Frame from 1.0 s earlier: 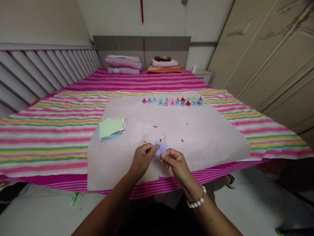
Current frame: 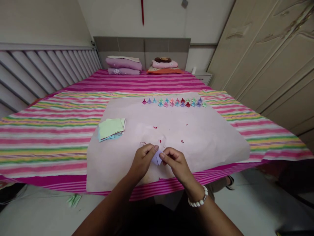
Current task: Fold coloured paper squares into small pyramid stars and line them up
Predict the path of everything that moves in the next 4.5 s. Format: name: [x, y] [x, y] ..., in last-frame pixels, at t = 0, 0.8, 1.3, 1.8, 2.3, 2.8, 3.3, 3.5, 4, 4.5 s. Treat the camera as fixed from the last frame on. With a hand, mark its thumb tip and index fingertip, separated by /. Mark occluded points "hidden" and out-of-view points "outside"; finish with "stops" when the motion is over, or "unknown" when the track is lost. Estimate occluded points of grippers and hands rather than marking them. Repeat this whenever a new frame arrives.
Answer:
lavender origami paper star: [158, 157] [159, 153] [160, 156] [160, 151] stops
left hand: [158, 146]/[154, 158] [159, 154]/[156, 152] [158, 154]/[160, 151] [160, 154]/[158, 154] [156, 151]/[159, 148] [156, 154]/[158, 151] [159, 155]/[159, 147] [158, 155]/[159, 150] [159, 154]/[161, 154] [154, 151]/[155, 152]
right hand: [160, 153]/[163, 160] [163, 153]/[164, 148] [162, 154]/[162, 152] [166, 155]/[164, 153] [161, 155]/[164, 149] [165, 152]/[163, 143] [162, 154]/[162, 149] [163, 154]/[159, 149] [162, 153]/[161, 154] [163, 153]/[164, 153]

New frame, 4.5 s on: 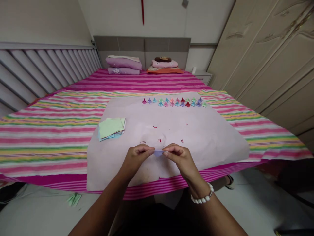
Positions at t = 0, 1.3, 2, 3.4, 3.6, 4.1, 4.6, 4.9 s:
left hand: [154, 150]/[155, 152] [157, 153]/[158, 159] [160, 151]/[163, 150] [158, 150]/[159, 153] [159, 150]/[157, 148] [160, 148]/[159, 152] [159, 147]/[154, 157] [160, 146]/[157, 158]
right hand: [163, 152]/[164, 152] [162, 151]/[160, 152] [162, 152]/[159, 152] [159, 154]/[160, 156] [158, 155]/[161, 160] [158, 153]/[159, 163] [154, 156]/[157, 164] [156, 155]/[157, 163]

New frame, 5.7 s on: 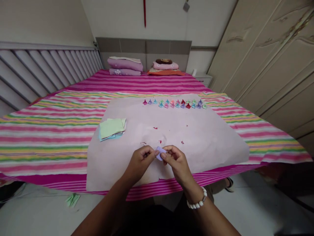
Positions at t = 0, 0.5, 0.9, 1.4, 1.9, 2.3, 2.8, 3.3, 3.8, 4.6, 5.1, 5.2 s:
left hand: [159, 152]/[154, 160] [161, 156]/[155, 153] [160, 156]/[157, 155] [161, 157]/[158, 155] [158, 156]/[159, 156] [162, 156]/[157, 156] [163, 156]/[160, 155] [157, 150]/[158, 157] [159, 152]/[158, 154] [161, 151]/[161, 148] [161, 151]/[163, 145] [161, 151]/[163, 145]
right hand: [161, 153]/[162, 153] [160, 157]/[162, 151] [159, 159]/[161, 154] [159, 158]/[161, 155] [163, 156]/[163, 154] [163, 155]/[161, 152] [161, 153]/[165, 143] [163, 151]/[165, 140] [160, 153]/[161, 150] [161, 150]/[165, 150] [162, 151]/[168, 144] [162, 151]/[167, 144]

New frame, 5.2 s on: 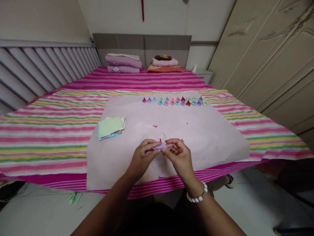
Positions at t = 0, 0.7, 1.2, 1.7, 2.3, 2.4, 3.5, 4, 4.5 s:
lavender origami paper star: [161, 147] [161, 148] [160, 148] [160, 149] [160, 150] [159, 150] [160, 148] [155, 141] [149, 135]
left hand: [160, 150]/[163, 143] [158, 149]/[162, 148] [159, 149]/[162, 149] [160, 150]/[163, 148] [157, 148]/[158, 152] [157, 147]/[156, 152] [157, 150]/[158, 149] [152, 139]/[154, 140] [149, 133]/[150, 135]
right hand: [161, 150]/[167, 143] [160, 151]/[162, 145] [161, 150]/[165, 150] [162, 149]/[165, 150] [162, 147]/[164, 151] [162, 147]/[163, 150] [162, 145]/[168, 152] [158, 136]/[159, 143] [151, 133]/[150, 134]

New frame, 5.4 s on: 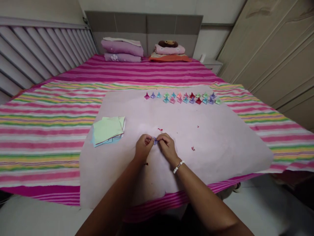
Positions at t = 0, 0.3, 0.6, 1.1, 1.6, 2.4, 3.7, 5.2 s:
lavender origami paper star: [155, 140] [154, 141] [154, 140] [153, 140] [154, 139] [154, 140] [159, 110] [159, 100]
left hand: [153, 139]/[151, 139] [149, 141]/[152, 140] [150, 142]/[153, 139] [148, 142]/[152, 140] [149, 141]/[152, 139] [152, 141]/[153, 139] [147, 137]/[148, 131] [148, 139]/[151, 136]
right hand: [160, 140]/[157, 141] [161, 140]/[157, 142] [161, 141]/[157, 141] [161, 141]/[158, 141] [161, 141]/[157, 141] [160, 141]/[157, 141] [164, 114]/[161, 113] [165, 100]/[164, 99]

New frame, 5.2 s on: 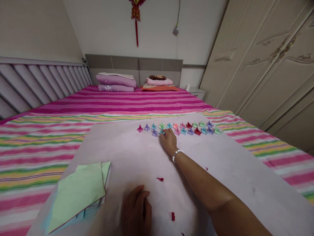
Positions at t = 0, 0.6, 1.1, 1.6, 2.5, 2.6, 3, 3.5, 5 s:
light green paper square: [78, 193] [78, 193] [78, 193] [78, 193] [78, 186] [76, 187] [53, 202] outside outside
left hand: [144, 199]/[147, 193] [143, 199]/[147, 193] [143, 198]/[147, 192] [110, 203]/[115, 195] [91, 199]/[91, 186] [83, 197]/[86, 188] outside/[37, 208] outside/[125, 230] outside
right hand: [161, 134]/[160, 132] [157, 135]/[155, 136] [150, 158]/[148, 156] [155, 204]/[152, 201] [156, 207]/[151, 203] [155, 207]/[152, 203] [155, 209]/[153, 209] outside/[170, 223] outside

